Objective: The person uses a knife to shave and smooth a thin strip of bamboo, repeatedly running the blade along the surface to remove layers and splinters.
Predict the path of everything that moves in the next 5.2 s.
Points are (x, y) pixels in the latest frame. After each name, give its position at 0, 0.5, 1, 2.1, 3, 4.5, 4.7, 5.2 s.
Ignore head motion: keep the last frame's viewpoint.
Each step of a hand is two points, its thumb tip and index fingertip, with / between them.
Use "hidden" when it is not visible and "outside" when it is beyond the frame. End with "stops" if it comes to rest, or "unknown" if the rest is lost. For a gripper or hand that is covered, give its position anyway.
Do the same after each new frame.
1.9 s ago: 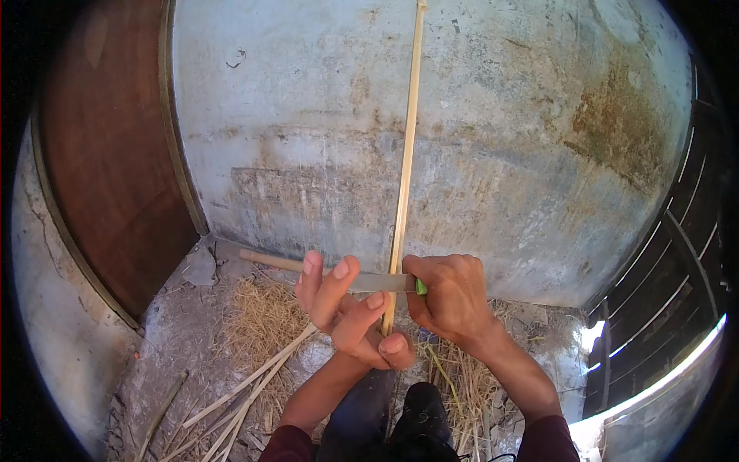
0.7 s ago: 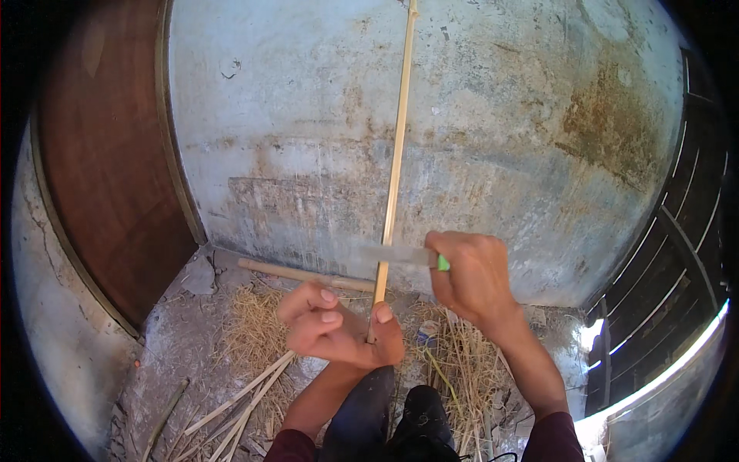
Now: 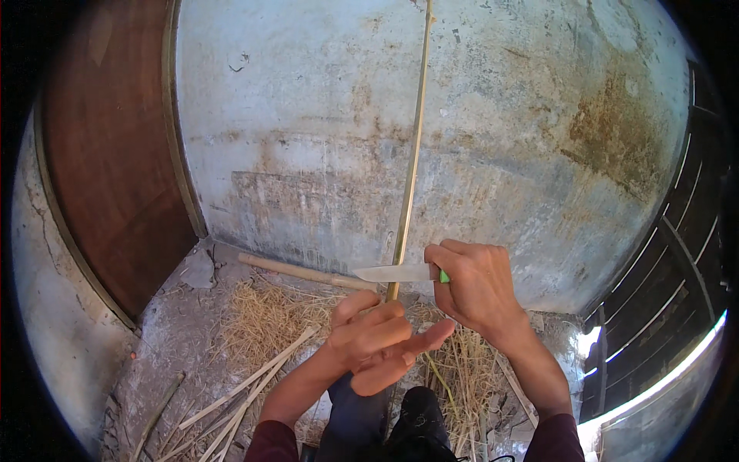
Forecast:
knife with green handle: (420, 273) (435, 260) (425, 280) (486, 178) (451, 259) (459, 119) (458, 92) (443, 227)
long thin bamboo strip: (413, 164) (426, 167) (429, 172) (445, 165) (451, 175) (445, 169) (444, 163) (436, 158)
left hand: (429, 323)/(417, 347) (451, 351)/(460, 368) (453, 347)/(466, 360) (477, 352)/(487, 366) (478, 354)/(490, 364) (467, 353)/(479, 364) (470, 355)/(481, 366) (472, 363)/(479, 379)
right hand: (442, 280)/(440, 270) (458, 269)/(456, 263) (452, 281)/(452, 275) (496, 193)/(495, 191) (470, 266)/(467, 261) (473, 140)/(473, 142) (471, 109)/(477, 117) (461, 235)/(454, 233)

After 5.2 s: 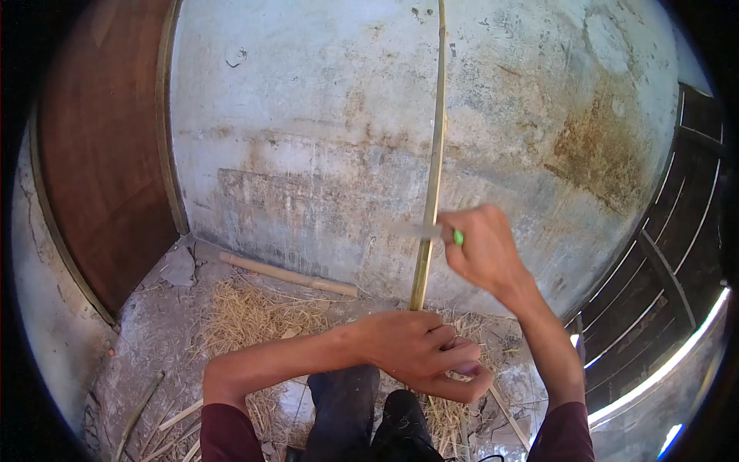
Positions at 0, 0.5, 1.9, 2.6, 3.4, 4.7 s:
knife with green handle: (436, 232) (423, 253) (425, 170) (422, 113) (459, 43) (418, 275)
long thin bamboo strip: (435, 167) (427, 164) (415, 170) (414, 167) (435, 174) (396, 212)
left hand: (464, 357)/(473, 372) (458, 351)/(474, 371) (442, 345)/(453, 362) (447, 349)/(460, 368) (454, 355)/(466, 369) (387, 354)/(395, 354)
right hand: (454, 239)/(446, 238) (439, 258)/(431, 250) (432, 180)/(427, 176) (435, 130)/(431, 128) (460, 54)/(469, 56) (401, 284)/(393, 280)

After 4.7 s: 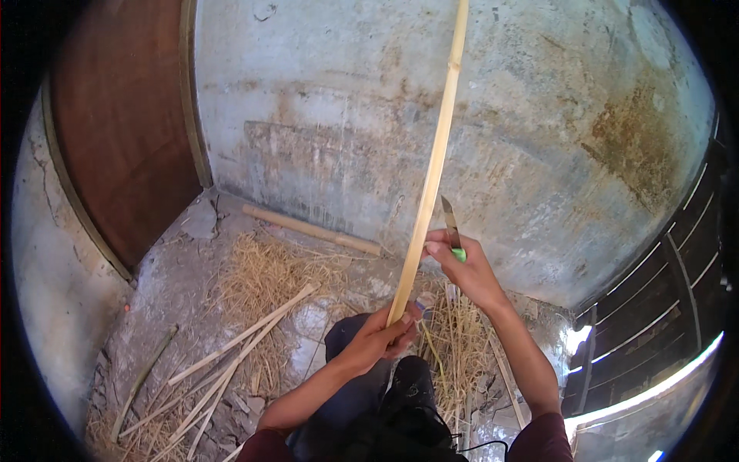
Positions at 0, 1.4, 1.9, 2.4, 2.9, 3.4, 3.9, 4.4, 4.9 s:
knife with green handle: (454, 236) (502, 340) (473, 357) (455, 360) (447, 358) (450, 356) (442, 411) (411, 457) (412, 444)
long thin bamboo strip: (435, 167) (440, 378) (430, 329) (409, 369) (395, 371) (412, 372) stops
left hand: (412, 317)/(420, 318) outside outside outside outside outside (354, 438)/(338, 407) (356, 458)/(371, 456) (361, 442)/(373, 444)
right hand: (435, 243)/(427, 238) (480, 347)/(461, 339) (455, 367)/(443, 359) (436, 366)/(420, 363) (415, 372)/(401, 356) (419, 373)/(411, 354) (442, 418)/(454, 401) outside (417, 454)/(431, 451)

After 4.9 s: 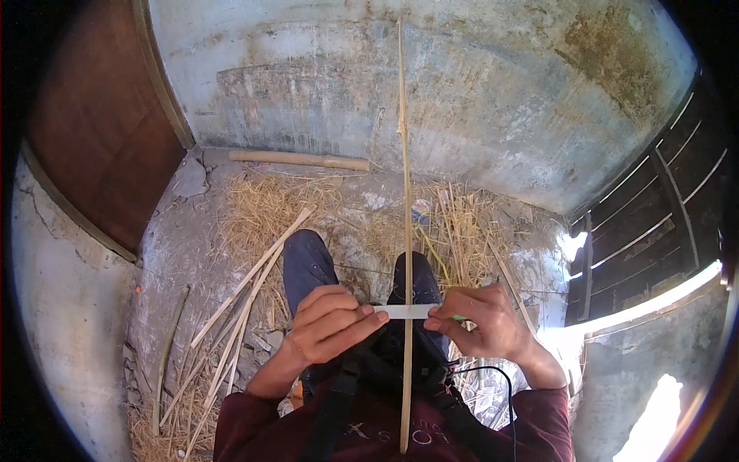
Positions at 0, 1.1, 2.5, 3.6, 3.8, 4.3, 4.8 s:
knife with green handle: (424, 312) (460, 295) (433, 281) (415, 293) (417, 302) (416, 296) (415, 276)
left hand: (375, 320)/(385, 313) (399, 364)/(414, 331) (403, 373)/(404, 368) (380, 307)/(383, 290) (379, 315)/(384, 305) (382, 305)/(384, 299) (379, 283)/(383, 276)
right hand: (431, 325)/(445, 318) (461, 309)/(475, 295) (437, 294)/(445, 278) (422, 304)/(431, 293) (423, 313)/(433, 305) (421, 305)/(428, 301) (419, 284)/(428, 282)

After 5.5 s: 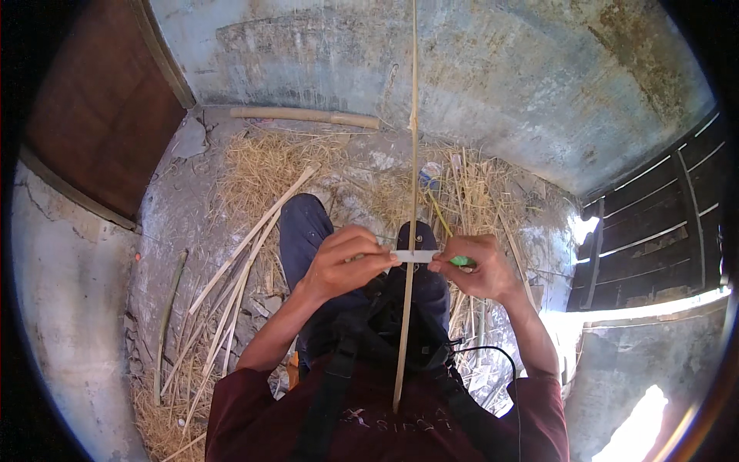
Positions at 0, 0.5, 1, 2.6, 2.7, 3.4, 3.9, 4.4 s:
knife with green handle: (427, 256) (429, 241) (427, 208) (429, 142) (430, 137) (429, 138) (426, 141) (419, 113)
left hand: (389, 262)/(391, 259) (388, 247)/(393, 243) (389, 213)/(396, 205) (386, 145)/(395, 135) (387, 139)/(396, 130) (387, 140)/(391, 134) (381, 145)/(388, 136) (379, 115)/(387, 107)
right hand: (433, 267)/(442, 262) (434, 252)/(443, 248) (435, 216)/(445, 217) (437, 151)/(453, 155) (438, 145)/(453, 149) (436, 147)/(444, 146) (436, 151)/(438, 153) (426, 121)/(433, 119)

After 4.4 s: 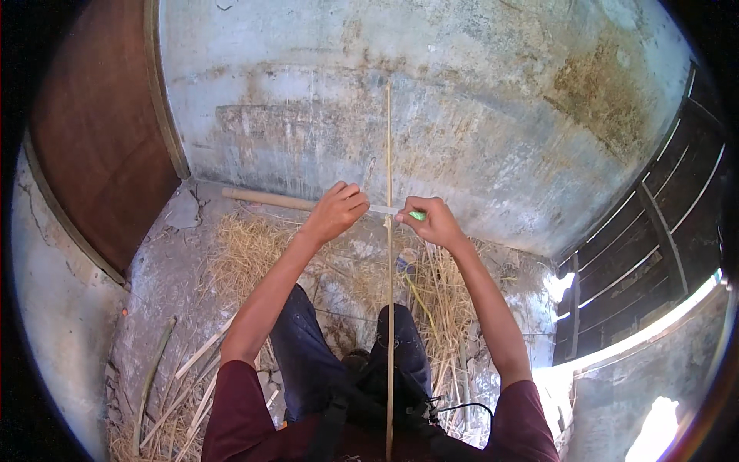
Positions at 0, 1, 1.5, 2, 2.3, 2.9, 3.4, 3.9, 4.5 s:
knife with green handle: (394, 211) (404, 357) (402, 362) (403, 370) (405, 373) (408, 371) (411, 373) (412, 365) (413, 366)
left hand: (360, 214)/(367, 207) (367, 367)/(366, 354) (369, 375)/(363, 368) (372, 372)/(350, 390) (373, 370)/(348, 387) (376, 368)/(350, 383) (380, 372)/(355, 386) (381, 364)/(355, 378) (382, 363)/(355, 378)
right hand: (399, 218)/(406, 216) (413, 366)/(421, 357) (408, 372)/(419, 364) (409, 377)/(416, 360) (415, 380)/(425, 369) (418, 378)/(432, 372) (426, 380)/(438, 374) (424, 372)/(439, 368) (426, 372)/(439, 367)

